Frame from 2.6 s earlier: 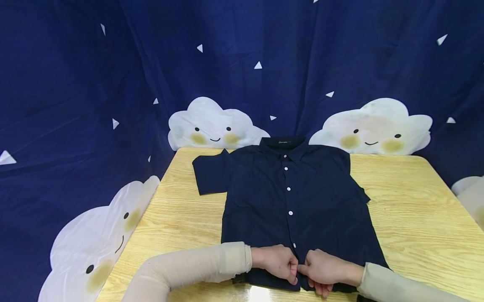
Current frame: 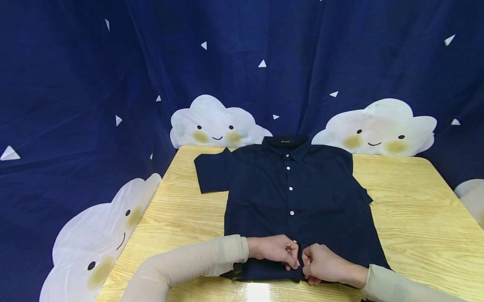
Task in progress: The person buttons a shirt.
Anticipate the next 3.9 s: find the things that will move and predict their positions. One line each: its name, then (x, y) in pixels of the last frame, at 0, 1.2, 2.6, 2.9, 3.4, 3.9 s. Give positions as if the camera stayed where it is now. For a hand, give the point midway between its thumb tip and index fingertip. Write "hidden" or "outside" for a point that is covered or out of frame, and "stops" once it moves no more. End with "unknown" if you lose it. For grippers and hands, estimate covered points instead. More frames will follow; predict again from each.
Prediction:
left hand: (297, 267) (297, 271) (292, 273) (293, 272) (291, 271) (292, 276)
right hand: (307, 271) (303, 276) (300, 277) stops

